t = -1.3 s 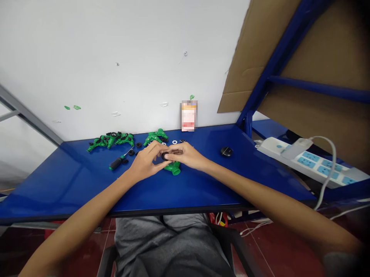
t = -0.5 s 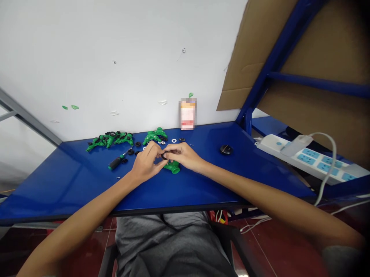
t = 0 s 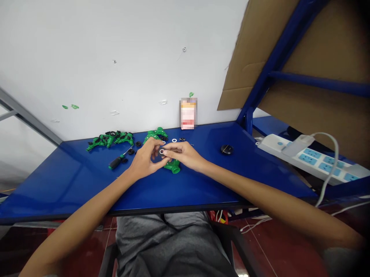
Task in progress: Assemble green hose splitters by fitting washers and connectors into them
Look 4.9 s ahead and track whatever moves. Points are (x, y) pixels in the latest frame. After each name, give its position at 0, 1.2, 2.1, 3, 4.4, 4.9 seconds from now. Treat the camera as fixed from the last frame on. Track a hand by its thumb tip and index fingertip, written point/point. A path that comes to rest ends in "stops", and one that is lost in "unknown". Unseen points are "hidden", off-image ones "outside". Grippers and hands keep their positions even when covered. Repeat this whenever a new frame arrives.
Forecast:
left hand: (166, 155)/(164, 147) (168, 162)/(171, 154) (166, 156)/(167, 150) (167, 154)/(167, 149) (169, 157)/(165, 154) (168, 155)/(160, 152)

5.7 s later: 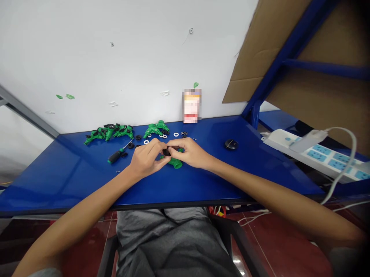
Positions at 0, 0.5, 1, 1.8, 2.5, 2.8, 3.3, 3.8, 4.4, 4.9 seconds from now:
black round connector with white insert: (166, 152) (172, 153) (174, 145) (162, 144) (164, 146) (162, 145) (160, 145) (163, 142) (155, 140) (156, 145)
left hand: (168, 152)/(166, 150) (169, 154)/(167, 152) (170, 149)/(160, 146) (174, 155)/(166, 145) (173, 158)/(170, 152) (175, 160)/(166, 150) (174, 158)/(169, 144) (171, 153)/(170, 142) (155, 146)/(158, 139) (155, 149)/(156, 145)
right hand: (168, 151)/(168, 158) (168, 154)/(170, 159) (169, 150)/(161, 149) (169, 153)/(162, 148) (169, 154)/(162, 148) (169, 156)/(162, 148) (171, 154)/(163, 149) (169, 153)/(162, 143) (175, 144)/(172, 144) (178, 162)/(175, 158)

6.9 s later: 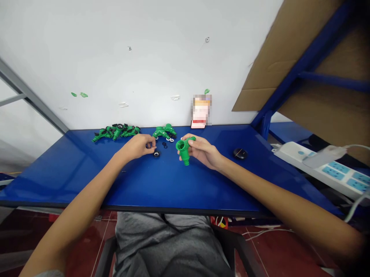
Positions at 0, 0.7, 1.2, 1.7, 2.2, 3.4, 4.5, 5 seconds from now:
green hose splitter: (184, 149) (185, 148) (184, 147) (185, 147) (189, 143) (176, 148) (181, 154) (182, 155)
white ring washer: hidden (157, 138) (175, 146) (178, 147) (184, 141) (181, 150) (181, 154) (181, 154)
left hand: (154, 148)/(154, 149) (158, 141)/(158, 137) (174, 152)/(175, 149) (174, 154)/(180, 150) (178, 157)/(186, 146) (165, 149)/(177, 147) (180, 157)/(183, 150) (179, 156)/(181, 151)
right hand: (188, 142)/(184, 143) (187, 141)/(183, 141) (183, 143)/(182, 142) (185, 144)/(182, 141) (192, 138)/(186, 138) (186, 146)/(182, 141) (179, 156)/(168, 141) (177, 152)/(166, 140)

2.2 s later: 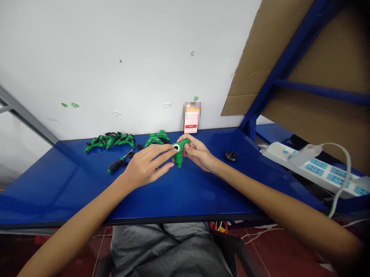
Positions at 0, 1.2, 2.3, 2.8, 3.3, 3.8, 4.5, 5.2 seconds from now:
green hose splitter: (180, 151) (174, 156) (172, 161) (172, 162) (171, 162) (173, 157) (170, 170) (163, 156)
white ring washer: (176, 148) (174, 157) (175, 160) (175, 160) (173, 162) (175, 160) (174, 171) (167, 155)
left hand: (171, 164)/(179, 152) (158, 157)/(169, 154) (174, 163)/(176, 156) (173, 163)/(175, 158) (173, 164)/(176, 160) (172, 164)/(181, 154) (171, 174)/(184, 169) (169, 160)/(172, 151)
right hand: (184, 144)/(179, 144) (179, 152)/(175, 147) (173, 162)/(161, 148) (171, 159)/(159, 147) (170, 163)/(161, 151) (172, 164)/(169, 149) (174, 175)/(171, 165) (173, 163)/(164, 152)

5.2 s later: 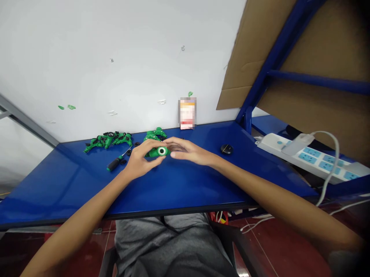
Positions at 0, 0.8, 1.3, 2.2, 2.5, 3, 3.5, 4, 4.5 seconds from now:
green hose splitter: (158, 152) (171, 142) (172, 140) (171, 147) stops
black round connector with white insert: hidden (162, 175) (169, 170) (162, 149) (162, 149) (162, 148) (162, 147) (163, 150) (164, 151)
white ring washer: (162, 151) (167, 140) hidden hidden hidden hidden hidden hidden hidden
left hand: (164, 156)/(167, 147) (155, 167)/(162, 158) (170, 176)/(174, 171) (163, 153)/(165, 144) (161, 152)/(166, 148) (157, 146)/(158, 148) (164, 149)/(161, 142) (164, 151)/(164, 151) (164, 156)/(165, 147)
right hand: (168, 158)/(159, 148) (172, 144)/(172, 140) (171, 141)/(173, 139) (167, 142)/(168, 146) (167, 141)/(168, 146) (167, 140)/(170, 148) (166, 142)/(170, 146) stops

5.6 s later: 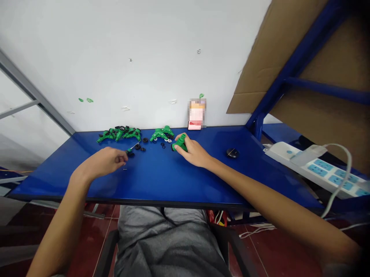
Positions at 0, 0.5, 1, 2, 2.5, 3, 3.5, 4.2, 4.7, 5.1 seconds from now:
green hose splitter: (180, 143) (179, 146) (183, 142) (186, 140) (189, 138) (190, 136) (173, 155) (172, 157) (175, 144) (178, 145)
black round connector with white insert: (173, 147) (172, 148) (175, 146) (179, 142) (181, 139) (182, 134) hidden hidden hidden hidden
left hand: (125, 161)/(128, 163) (130, 163)/(130, 167) (154, 145)/(154, 145) (156, 139)/(160, 134) (154, 151)/(155, 153) (150, 142)/(150, 145) (153, 145)/(153, 146) (152, 143)/(157, 142) (156, 141)/(156, 143) (155, 138)/(154, 140)
right hand: (175, 146)/(176, 142) (174, 149)/(174, 144) (177, 145)/(178, 138) (181, 135)/(180, 135) (184, 131)/(185, 133) (189, 128)/(187, 132) (178, 155)/(168, 154) (177, 160)/(167, 152) (176, 146)/(175, 144) (176, 138)/(182, 146)

